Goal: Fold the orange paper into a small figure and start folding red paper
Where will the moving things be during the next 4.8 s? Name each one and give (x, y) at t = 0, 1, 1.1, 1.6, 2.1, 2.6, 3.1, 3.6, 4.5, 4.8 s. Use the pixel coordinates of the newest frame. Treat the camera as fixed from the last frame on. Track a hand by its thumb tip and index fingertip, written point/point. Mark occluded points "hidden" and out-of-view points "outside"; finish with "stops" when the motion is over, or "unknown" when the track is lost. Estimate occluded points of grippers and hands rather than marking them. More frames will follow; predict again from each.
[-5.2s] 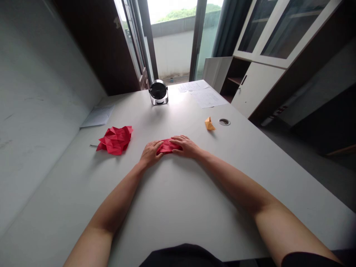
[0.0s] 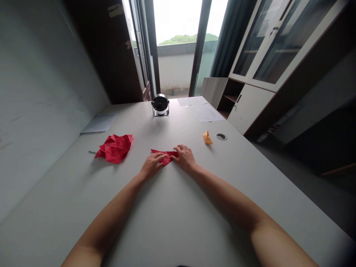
folded red paper: (166, 156) (167, 156) (167, 156) (164, 147) (161, 149) (166, 154) (168, 156) (167, 162) (166, 155) (165, 155)
left hand: (163, 163)/(168, 157) (163, 163)/(165, 157) (163, 163)/(164, 153) (161, 154)/(159, 147) (159, 156)/(160, 154) (159, 156)/(161, 154) (161, 157)/(163, 157) (166, 162)/(163, 148) (159, 156)/(160, 150) (160, 158)/(161, 149)
right hand: (172, 156)/(174, 149) (175, 153)/(177, 155) (175, 153)/(176, 155) (174, 150)/(174, 153) (174, 151)/(175, 153) (172, 155)/(170, 154) (171, 157)/(170, 149) (173, 156)/(173, 156) (177, 155)/(172, 153) (173, 158)/(169, 156)

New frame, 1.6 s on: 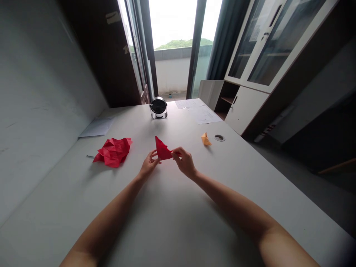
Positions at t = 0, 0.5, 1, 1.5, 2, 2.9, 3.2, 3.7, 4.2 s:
folded red paper: (162, 150) (159, 151) (165, 156) (167, 158) (166, 165) (165, 158) (164, 158) (165, 160) (166, 156)
left hand: (160, 157)/(158, 150) (158, 159)/(158, 157) (158, 159)/(160, 157) (160, 160)/(162, 160) (166, 165)/(162, 151) (158, 159)/(159, 152) (159, 161)/(160, 152) (157, 157)/(161, 156) (158, 157)/(161, 154)
right hand: (173, 153)/(173, 155) (173, 153)/(173, 155) (171, 157)/(169, 157) (170, 159)/(169, 151) (172, 159)/(172, 159) (176, 158)/(171, 155) (172, 161)/(168, 158) (172, 157)/(171, 157) (173, 155)/(173, 152)

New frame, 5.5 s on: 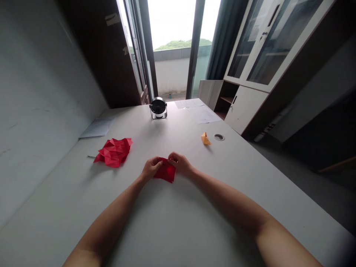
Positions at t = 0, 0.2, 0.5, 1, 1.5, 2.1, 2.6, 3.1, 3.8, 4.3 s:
folded red paper: (166, 171) (166, 171) (165, 169) (166, 171) (166, 168) (167, 157) (167, 154) (165, 153) (167, 157) (168, 157)
left hand: (164, 162)/(164, 164) (164, 163)/(165, 165) (161, 160)/(163, 162) (163, 160)/(164, 164) (161, 159)/(163, 162) (159, 157)/(160, 158) (159, 157)/(161, 158) (160, 158)/(161, 157) (162, 159)/(162, 153) (162, 160)/(164, 160)
right hand: (169, 161)/(169, 161) (169, 161)/(169, 162) (169, 160)/(171, 162) (169, 159)/(172, 163) (171, 157)/(175, 161) (174, 152)/(175, 152) (174, 153)/(177, 153) (172, 155)/(171, 153) (171, 162)/(168, 163) (170, 159)/(168, 161)

